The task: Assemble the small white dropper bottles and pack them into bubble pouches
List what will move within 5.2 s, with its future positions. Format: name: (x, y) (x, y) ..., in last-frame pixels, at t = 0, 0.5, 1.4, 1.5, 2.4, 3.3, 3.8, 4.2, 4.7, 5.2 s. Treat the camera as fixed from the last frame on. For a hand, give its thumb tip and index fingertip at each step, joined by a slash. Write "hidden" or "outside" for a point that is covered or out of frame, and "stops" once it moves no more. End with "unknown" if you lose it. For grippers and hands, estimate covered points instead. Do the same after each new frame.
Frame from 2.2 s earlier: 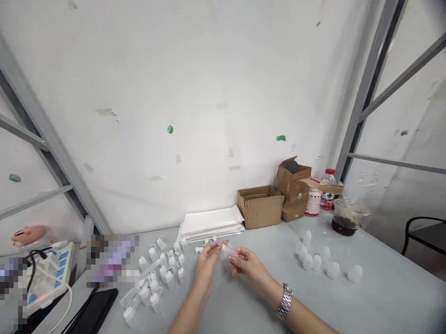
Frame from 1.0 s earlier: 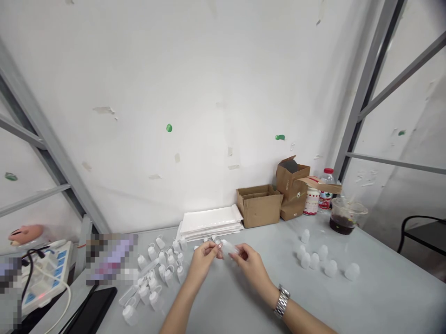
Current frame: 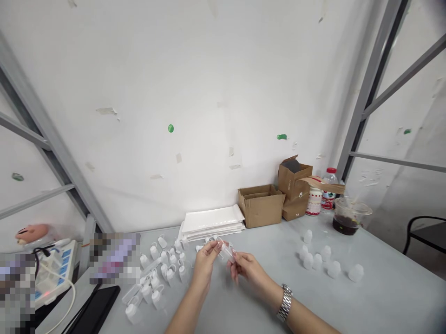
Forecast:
small white dropper bottle: (228, 251) (228, 251) (221, 259) (221, 260) (225, 252) (226, 253) (226, 253) (226, 253) (236, 245) (254, 227)
left hand: (221, 244)/(224, 243) (223, 244)/(225, 244) (212, 240)/(214, 236) (213, 241)/(213, 237) (216, 241)/(217, 241) (219, 243)/(220, 244) (220, 243)/(222, 244) (218, 242)/(221, 243) (214, 239)/(218, 234) (217, 246)/(213, 239)
right hand: (232, 251)/(228, 268) (233, 249)/(229, 267) (225, 260)/(226, 268) (225, 261)/(226, 268) (230, 251)/(230, 262) (231, 251)/(234, 263) (230, 253)/(234, 265) (230, 253)/(232, 266) (232, 252)/(232, 252) (253, 232)/(254, 233)

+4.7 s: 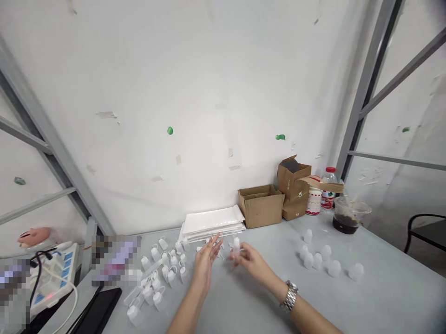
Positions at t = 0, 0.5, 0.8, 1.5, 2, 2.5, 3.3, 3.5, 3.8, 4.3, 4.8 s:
small white dropper bottle: (236, 246) (254, 227) stops
small white dropper bottle: (308, 261) (308, 261) (308, 261) (309, 262) (272, 272) (258, 268) (226, 255) stops
left hand: (214, 239)/(218, 235) (217, 247)/(213, 239) (219, 250)/(216, 241) (219, 247)/(217, 243) (221, 254)/(219, 253) (220, 243)/(219, 246) (220, 242)/(222, 244) (220, 243)/(222, 244) (221, 243)/(221, 236) (225, 245)/(228, 241) (221, 248)/(227, 241)
right hand: (233, 252)/(232, 253) (253, 233)/(255, 233) (260, 236)/(259, 228) (307, 250)/(312, 256) (273, 263)/(275, 266) (256, 265)/(252, 252) (224, 260)/(225, 259) stops

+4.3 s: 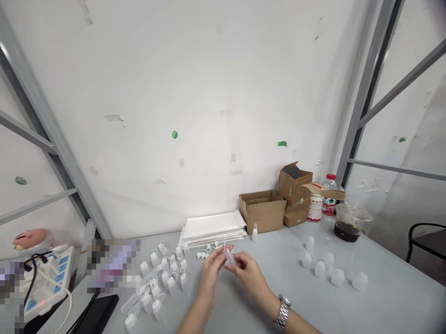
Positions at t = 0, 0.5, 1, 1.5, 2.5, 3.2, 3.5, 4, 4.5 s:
right hand: (226, 263)/(228, 264) (228, 263)/(229, 265) (231, 265)/(230, 263) (227, 262)/(225, 260) (240, 262)/(234, 265) (237, 265)/(231, 264) (235, 266)/(231, 267) (226, 263)/(229, 265) (232, 259)/(231, 268)

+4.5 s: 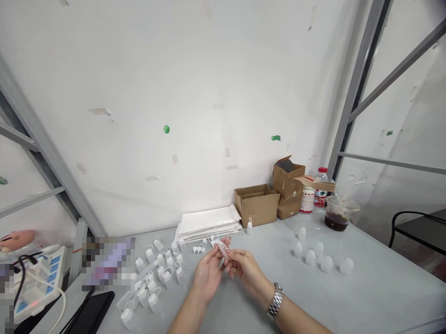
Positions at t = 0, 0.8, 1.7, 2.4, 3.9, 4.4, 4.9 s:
small white dropper bottle: (224, 251) (226, 250) (236, 238) (233, 239) (228, 246) (226, 250) (225, 253)
thin dropper nozzle tip: (219, 242) (222, 242) (234, 229) (230, 229) (224, 236) (222, 239) hidden
left hand: (218, 245)/(225, 237) (220, 248)/(226, 238) (210, 242)/(212, 237) (210, 249)/(215, 245) (210, 250)/(212, 241) (211, 243)/(212, 237) (216, 243)/(215, 240)
right hand: (226, 252)/(225, 261) (229, 250)/(225, 257) (238, 238)/(234, 242) (235, 240)/(230, 244) (229, 245)/(229, 252) (225, 251)/(229, 254) (225, 258)/(228, 258)

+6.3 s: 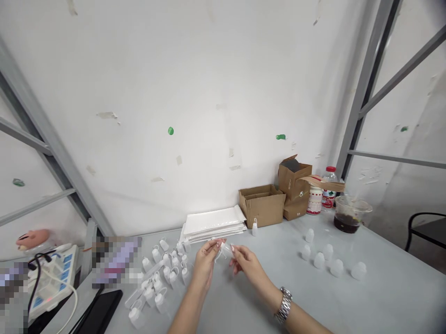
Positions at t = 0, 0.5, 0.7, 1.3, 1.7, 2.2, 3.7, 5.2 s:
small white dropper bottle: (226, 250) (226, 249) (226, 251) (233, 247) (234, 244) (227, 250) stops
left hand: (221, 242)/(221, 240) (221, 242)/(222, 241) (222, 244)/(223, 243) (229, 249)/(231, 252) (229, 250)/(232, 251) (211, 240)/(214, 232) (213, 242)/(218, 229) (215, 241)/(215, 235)
right hand: (232, 248)/(230, 254) (231, 250)/(230, 253) (232, 249)/(232, 259) (238, 241)/(237, 253) (240, 241)/(240, 249) (234, 247)/(233, 253) (238, 249)/(233, 250) (236, 251)/(233, 253)

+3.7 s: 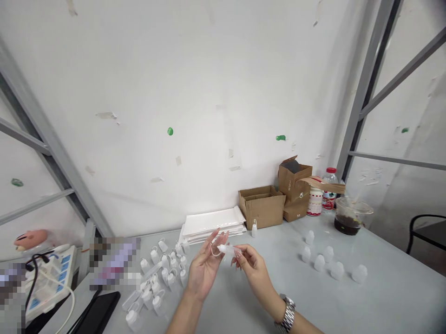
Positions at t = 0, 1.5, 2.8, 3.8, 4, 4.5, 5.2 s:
small white dropper bottle: (228, 250) (228, 253) (227, 255) (254, 230) (270, 231) stops
small white dropper bottle: (306, 254) (306, 254) (306, 254) (306, 254) (306, 254) (306, 254) (289, 257)
white tethered bottle cap: (221, 248) (221, 248) (221, 251) (251, 224) (270, 226) stops
left hand: (212, 243)/(217, 231) (214, 242)/(214, 236) (217, 244)/(217, 236) (213, 240)/(214, 237) (213, 244)/(213, 241) (216, 253)/(218, 247) (212, 253)/(216, 254)
right hand: (237, 251)/(232, 251) (235, 253)/(232, 254) (231, 258)/(230, 260) (252, 232)/(254, 231) (268, 231)/(269, 231) (276, 240)/(275, 233) (289, 250)/(289, 256)

